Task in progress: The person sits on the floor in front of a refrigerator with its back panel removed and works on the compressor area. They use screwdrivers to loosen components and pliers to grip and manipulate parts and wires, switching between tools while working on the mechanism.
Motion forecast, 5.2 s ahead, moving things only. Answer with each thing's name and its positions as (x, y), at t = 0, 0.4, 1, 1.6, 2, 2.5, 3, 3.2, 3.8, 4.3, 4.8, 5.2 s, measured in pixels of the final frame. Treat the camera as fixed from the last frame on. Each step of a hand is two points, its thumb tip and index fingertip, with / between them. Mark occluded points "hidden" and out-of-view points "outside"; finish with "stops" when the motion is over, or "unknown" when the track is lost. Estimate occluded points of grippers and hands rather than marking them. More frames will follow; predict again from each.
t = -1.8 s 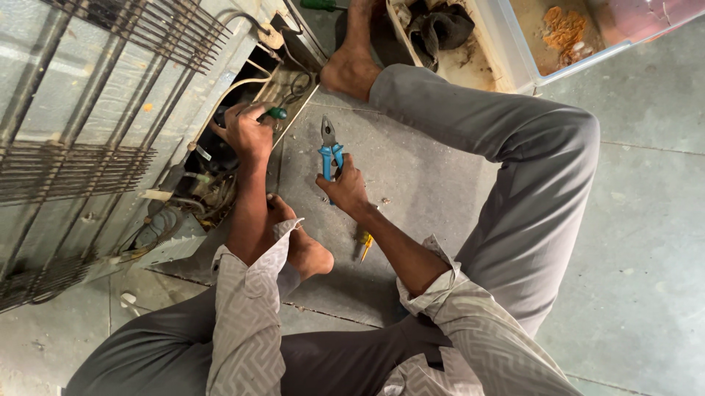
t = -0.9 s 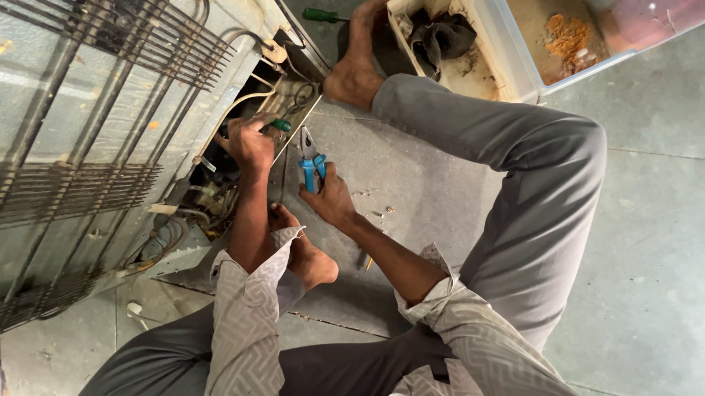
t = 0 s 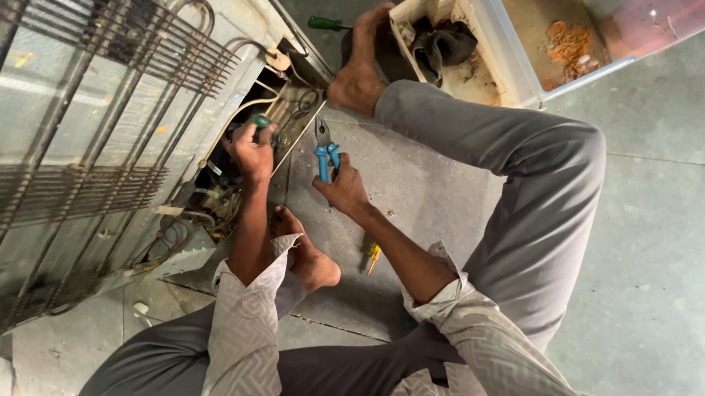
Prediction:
blue-handled pliers: (326, 150) (342, 142) (341, 147) (310, 152) (288, 151) (332, 140) stops
green-handled screwdriver: (257, 126) (238, 125) (246, 125) (254, 124) (256, 126) (249, 125) (241, 124) (241, 124) (241, 125) (243, 124) (246, 124) (251, 120)
left hand: (272, 126)/(265, 122) (250, 117)/(241, 111) (257, 118)/(249, 116) (264, 122)/(260, 123) (260, 124)/(255, 117) (248, 115)/(232, 118) (249, 115)/(236, 114) (249, 116)/(237, 116) (250, 117)/(239, 120) (255, 119)/(246, 119) (257, 120)/(248, 118) (260, 117)/(254, 121)
right hand: (317, 179)/(336, 165) (330, 173)/(347, 158) (331, 178)/(348, 162) (313, 186)/(327, 159) (297, 182)/(308, 151) (328, 173)/(344, 152) stops

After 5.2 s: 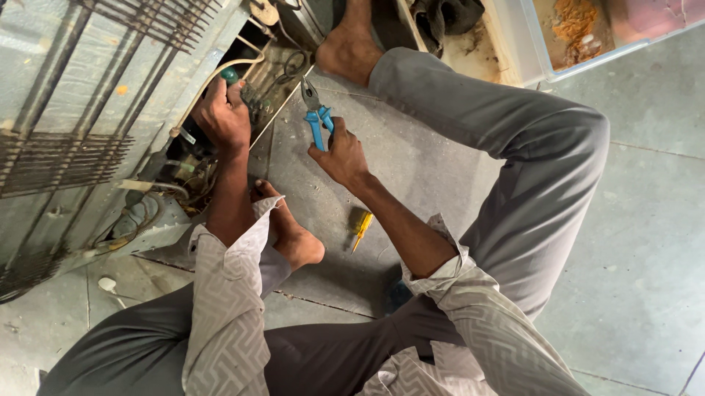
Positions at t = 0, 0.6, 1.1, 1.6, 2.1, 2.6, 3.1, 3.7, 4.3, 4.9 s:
blue-handled pliers: (316, 113) (260, 105) (298, 114) (263, 112) (310, 113) (274, 122) (310, 130) (311, 124) (291, 128) (307, 113)
left hand: (238, 78)/(231, 83) (235, 86)/(235, 84) (232, 81)/(228, 88) (237, 86)/(239, 96) (230, 82)/(223, 81) (229, 85)/(226, 90) (234, 81)/(225, 87) stops
right hand: (313, 148)/(330, 125) (269, 144)/(287, 105) (300, 153)/(316, 122) (268, 148)/(286, 113) (310, 149)/(327, 120) (284, 162)/(298, 124) (308, 166)/(324, 136) (311, 159)/(327, 128) (293, 162)/(304, 126) (307, 147)/(324, 121)

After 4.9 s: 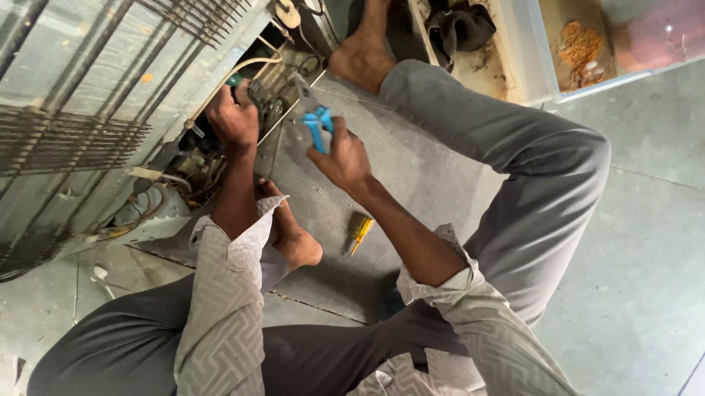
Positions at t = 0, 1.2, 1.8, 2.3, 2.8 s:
blue-handled pliers: (315, 117) (283, 124) (333, 118) (316, 125) (293, 116)
right hand: (312, 150)/(331, 125) (285, 158)/(304, 129) (326, 151)/(344, 133) (314, 157)/(329, 128) (293, 150)/(312, 121)

